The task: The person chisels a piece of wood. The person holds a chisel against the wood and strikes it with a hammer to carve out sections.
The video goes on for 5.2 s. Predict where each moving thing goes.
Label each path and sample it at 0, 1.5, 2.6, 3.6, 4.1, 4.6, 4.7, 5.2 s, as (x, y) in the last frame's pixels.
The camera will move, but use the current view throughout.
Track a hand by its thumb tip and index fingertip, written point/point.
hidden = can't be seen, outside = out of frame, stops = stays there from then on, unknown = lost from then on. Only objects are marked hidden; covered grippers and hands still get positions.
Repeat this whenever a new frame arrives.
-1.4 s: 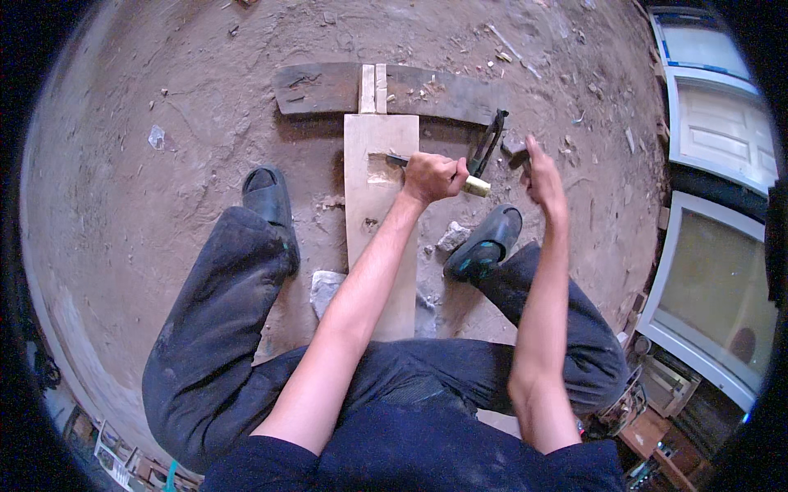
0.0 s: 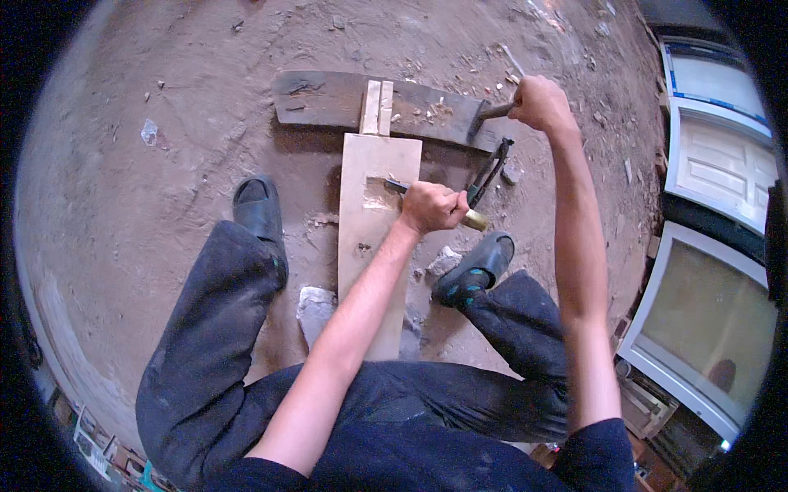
chisel with yellow-green handle: (437, 203) (439, 200) (437, 196) (436, 187) stops
hammer with wooden handle: (505, 112) (545, 282) (497, 263) (504, 253) (505, 253) (501, 258) (501, 261) (554, 267)
left hand: (465, 194)/(448, 208) (466, 189)/(448, 204) (461, 180)/(448, 199) (461, 171)/(447, 192) stops
right hand: (525, 111)/(527, 101) (541, 280)/(520, 296) (514, 259)/(497, 280) (516, 249)/(502, 274) (515, 248)/(502, 272) (504, 256)/(495, 282) (505, 258)/(494, 283) (565, 256)/(553, 257)

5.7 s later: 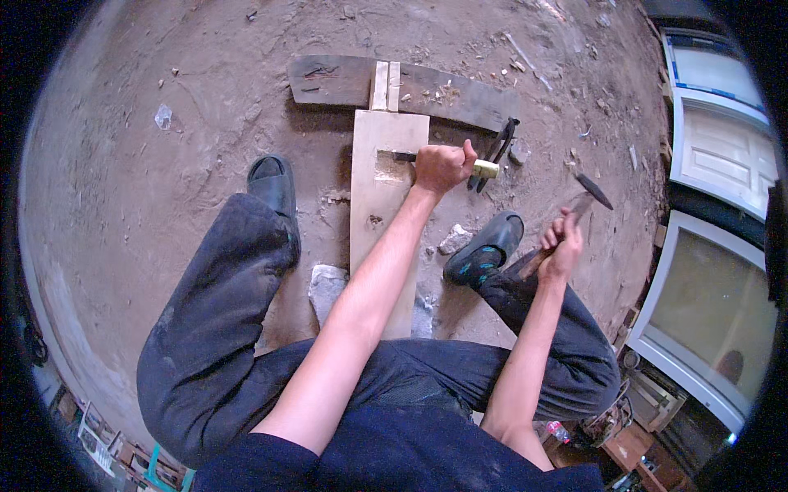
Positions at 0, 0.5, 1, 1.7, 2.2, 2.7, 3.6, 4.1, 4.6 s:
hammer with wooden handle: (565, 226) (554, 236) (560, 232) (567, 243) (529, 235) (507, 225) (547, 231) (553, 230) (555, 231)
right hand: (571, 213)/(559, 214) (567, 219)/(548, 226) (576, 217)/(558, 224) (590, 221)/(577, 221) (541, 206)/(532, 215) (537, 199)/(525, 209) (573, 211)/(557, 214) (578, 208)/(560, 211) (579, 208)/(562, 210)

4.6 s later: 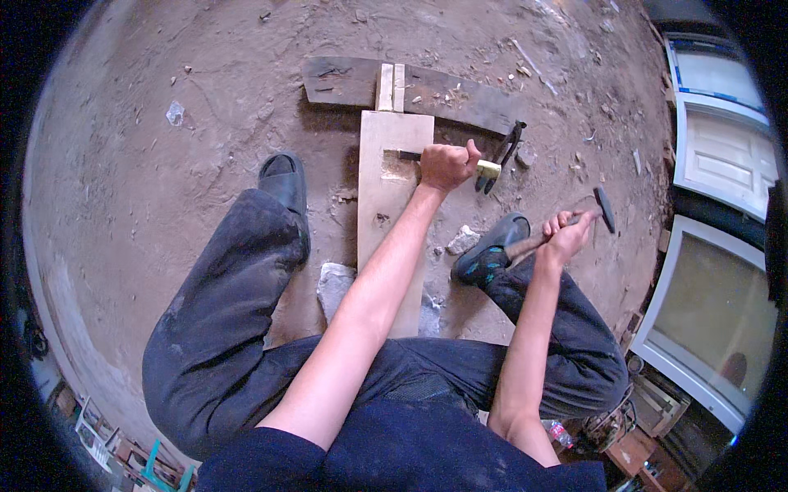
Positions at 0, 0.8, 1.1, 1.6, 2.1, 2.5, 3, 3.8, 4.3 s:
hammer with wooden handle: (561, 230) (519, 215) (547, 220) (534, 226) (510, 224) (515, 229) (521, 222) (522, 223) (512, 218)
right hand: (584, 208)/(568, 210) (527, 188)/(516, 203) (572, 198)/(555, 203) (561, 208)/(544, 210) (525, 195)/(525, 205) (512, 204)/(515, 216) (522, 194)/(520, 208) (534, 195)/(530, 206) (513, 198)/(510, 209)

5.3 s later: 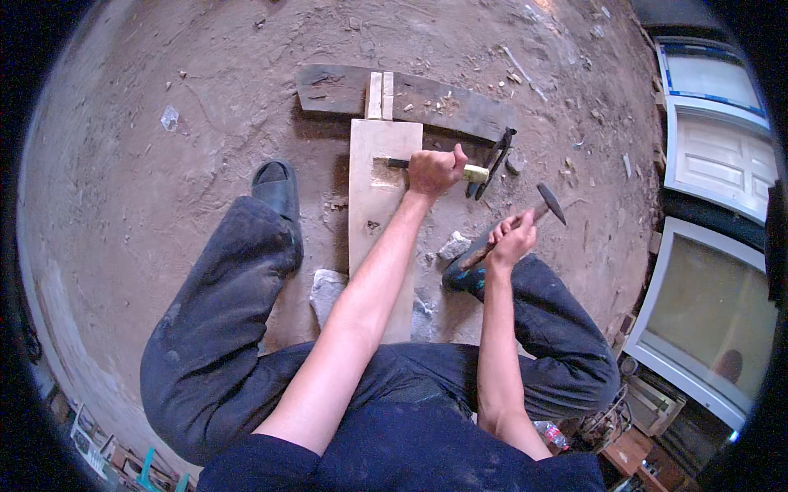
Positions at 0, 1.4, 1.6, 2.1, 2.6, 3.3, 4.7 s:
hammer with wooden handle: (513, 232) (521, 232) (521, 231) (521, 231) (520, 231) (493, 233) (520, 227)

